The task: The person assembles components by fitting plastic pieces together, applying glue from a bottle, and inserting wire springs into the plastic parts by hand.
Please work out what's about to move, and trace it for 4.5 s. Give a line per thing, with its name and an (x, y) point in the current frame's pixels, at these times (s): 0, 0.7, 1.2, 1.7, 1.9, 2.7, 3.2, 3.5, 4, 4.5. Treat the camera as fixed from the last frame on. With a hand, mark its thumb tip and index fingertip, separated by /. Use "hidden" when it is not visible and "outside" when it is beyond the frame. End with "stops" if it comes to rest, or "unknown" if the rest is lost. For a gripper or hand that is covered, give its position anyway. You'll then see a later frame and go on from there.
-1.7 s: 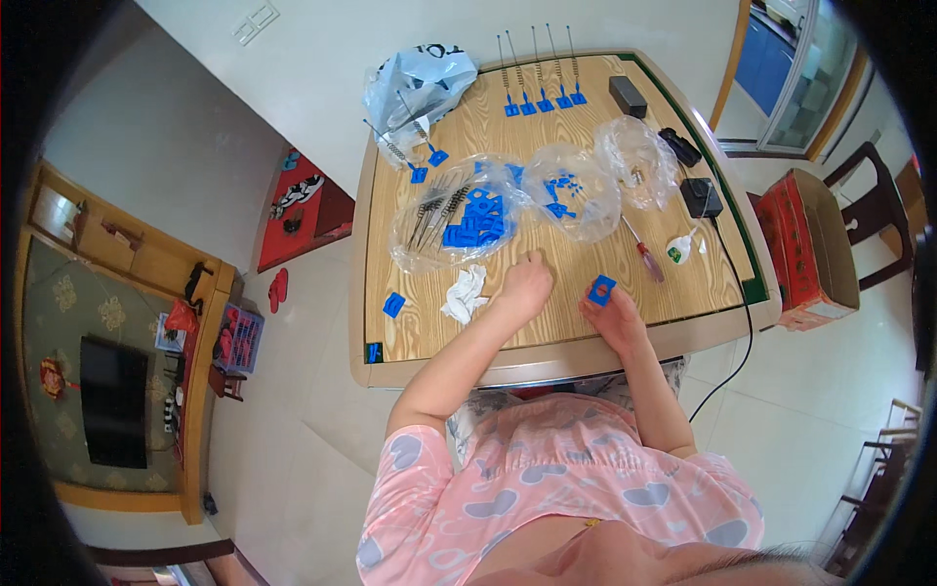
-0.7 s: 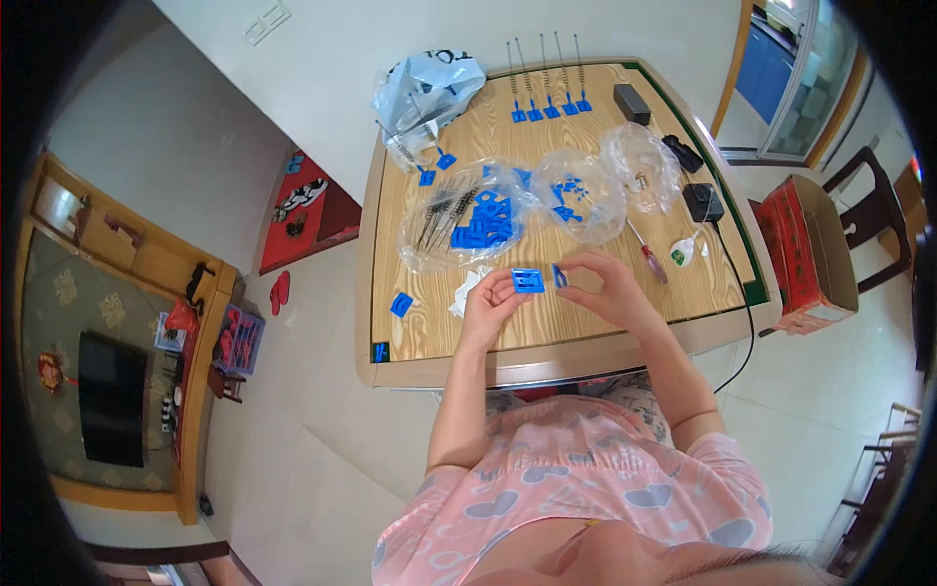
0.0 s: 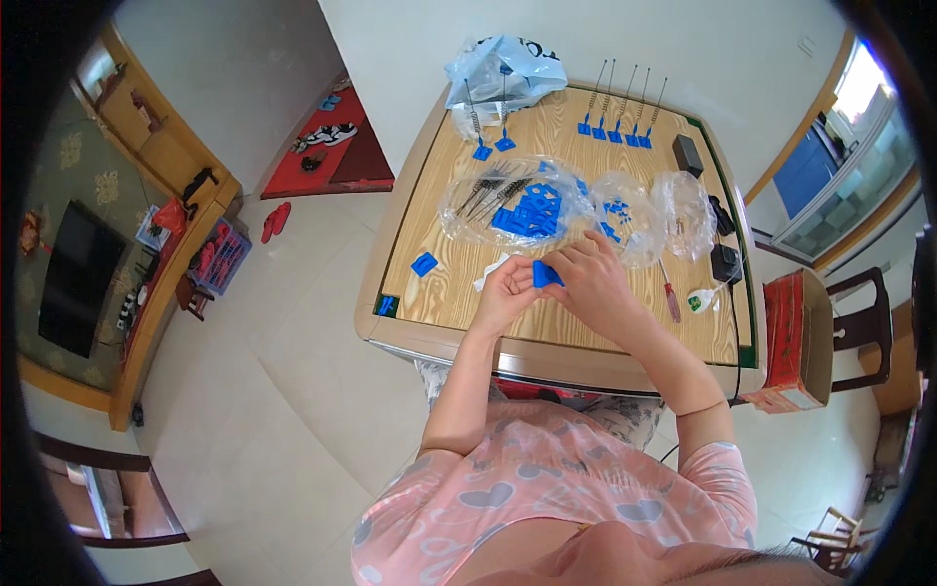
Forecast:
left hand: (543, 287)/(539, 264) (534, 279)/(530, 261) (537, 283)/(531, 262) (535, 281)/(532, 261) (536, 280)/(532, 262) (538, 280)/(535, 262) (535, 272)/(536, 255) (536, 267)/(535, 255) (521, 276)/(528, 262) (529, 283)/(533, 267)
right hand: (551, 290)/(553, 266) (545, 282)/(550, 266) (546, 284)/(551, 268) (547, 285)/(552, 268) (547, 286)/(552, 265) (550, 284)/(552, 267) (550, 276)/(548, 264) (549, 277)/(550, 262) (564, 273)/(562, 259) (561, 273)/(563, 270)

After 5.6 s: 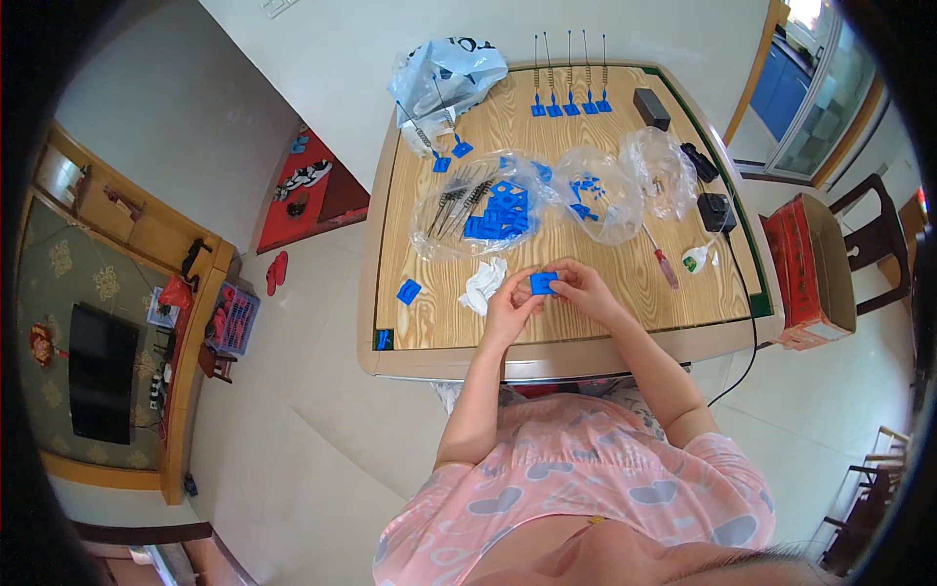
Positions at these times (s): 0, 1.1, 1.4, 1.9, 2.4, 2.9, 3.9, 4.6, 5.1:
left hand: (540, 298)/(533, 271) (537, 291)/(543, 283) (537, 294)/(541, 282) (537, 291)/(542, 282) (527, 284)/(539, 285) (529, 286)/(541, 285) (534, 297)/(532, 279) (539, 308)/(537, 286) (538, 311)/(537, 288)
right hand: (551, 284)/(545, 272) (555, 299)/(551, 282) (555, 299)/(551, 282) (554, 300)/(550, 283) (547, 300)/(548, 281) (544, 302)/(548, 279) (543, 297)/(544, 278) (549, 306)/(543, 281) (549, 310)/(542, 284)

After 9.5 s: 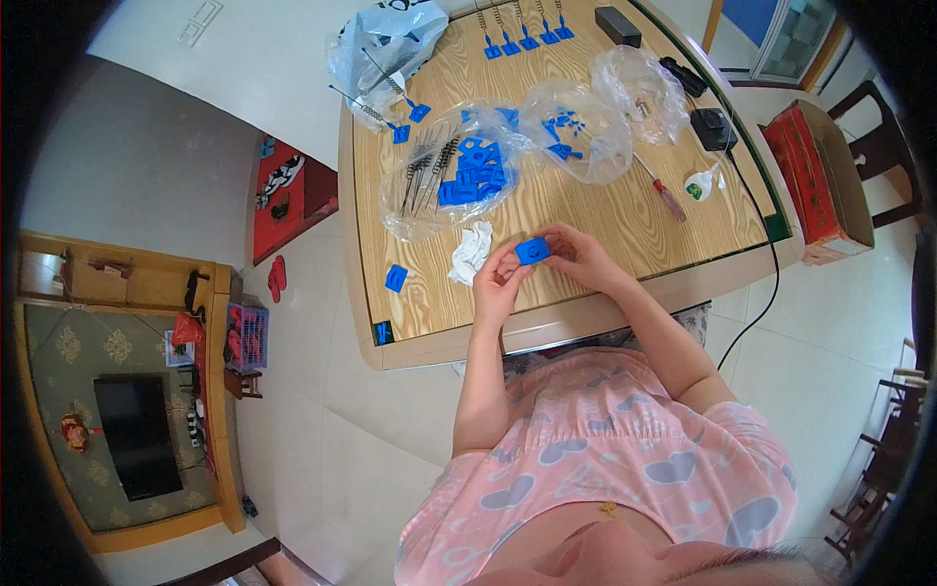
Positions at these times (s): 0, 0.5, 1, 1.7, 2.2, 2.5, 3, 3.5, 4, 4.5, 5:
left hand: (527, 267)/(515, 240) (528, 265)/(520, 244) (526, 265)/(523, 250) (517, 255)/(516, 238) (519, 255)/(516, 249) (517, 256)/(512, 236) (532, 265)/(518, 236) (529, 262)/(517, 241) (514, 256)/(514, 249) (400, 278)/(383, 268) (392, 276)/(407, 273)
right hand: (547, 261)/(538, 235) (546, 263)/(537, 238) (541, 248)/(538, 246) (549, 246)/(542, 230) (545, 252)/(538, 235) (551, 242)/(545, 225) (550, 244)/(542, 228) (545, 258)/(537, 232) (543, 269)/(533, 237) (542, 261)/(536, 233) (543, 260)/(537, 232)

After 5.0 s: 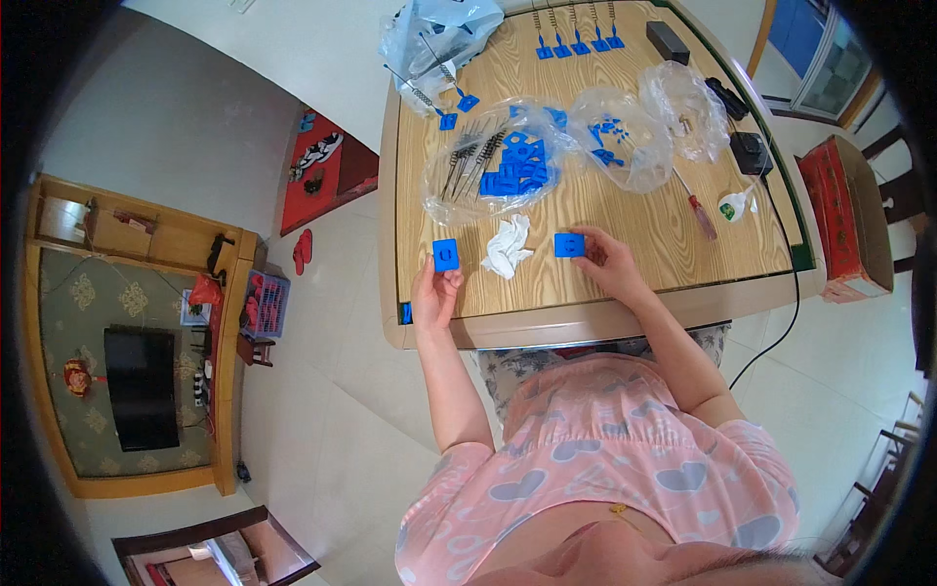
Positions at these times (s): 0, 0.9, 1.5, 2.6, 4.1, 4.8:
blue plastic cover with round hole: (570, 245) (568, 247) (569, 248) (577, 233) (549, 232) (586, 227)
blue grooved plastic base: (570, 245) (568, 247) (569, 248) (577, 233) (549, 232) (586, 227)
small brass pin: hidden hidden (526, 253) (550, 231) (527, 251) (532, 247)
left hand: (426, 257)/(441, 256) (444, 258)/(428, 243) (513, 254)/(512, 248) (543, 247)/(549, 240) (526, 256)/(521, 247) (530, 254)/(524, 244)
right hand: (576, 260)/(573, 232) (576, 261)/(573, 232) (576, 262)/(573, 235) (590, 240)/(586, 233) (558, 241)/(562, 222) (619, 227)/(605, 204)

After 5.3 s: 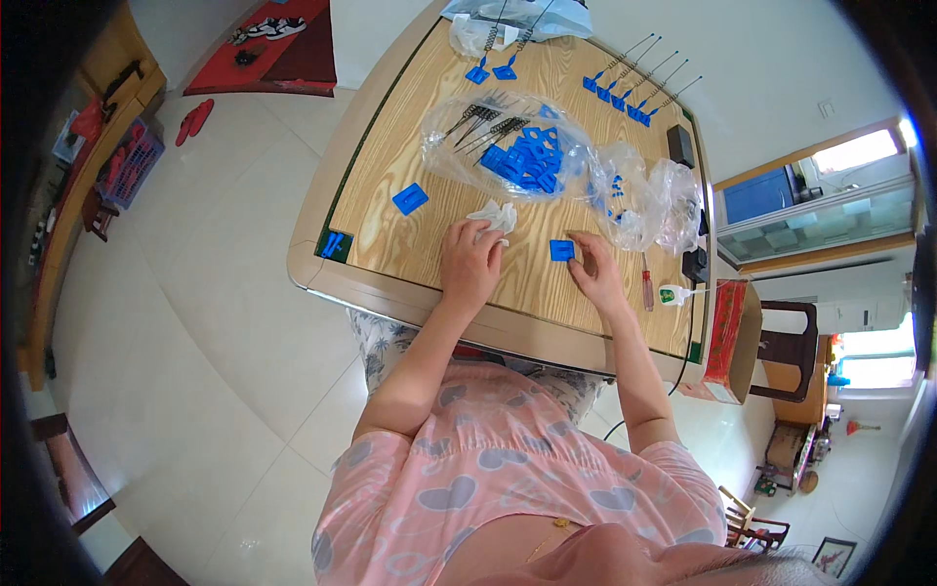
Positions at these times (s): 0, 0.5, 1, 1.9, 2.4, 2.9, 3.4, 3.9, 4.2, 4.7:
small brass pin: (504, 240) (505, 240) (508, 246) (515, 255) stops
right hand: (575, 262)/(574, 237) (629, 231)/(630, 225) (608, 255)/(609, 251) (665, 210)/(661, 213) (661, 217)/(663, 220) (667, 215)/(671, 217) (657, 224)/(661, 221) (664, 214)/(662, 216) (661, 214)/(662, 216) (655, 215)/(657, 215)

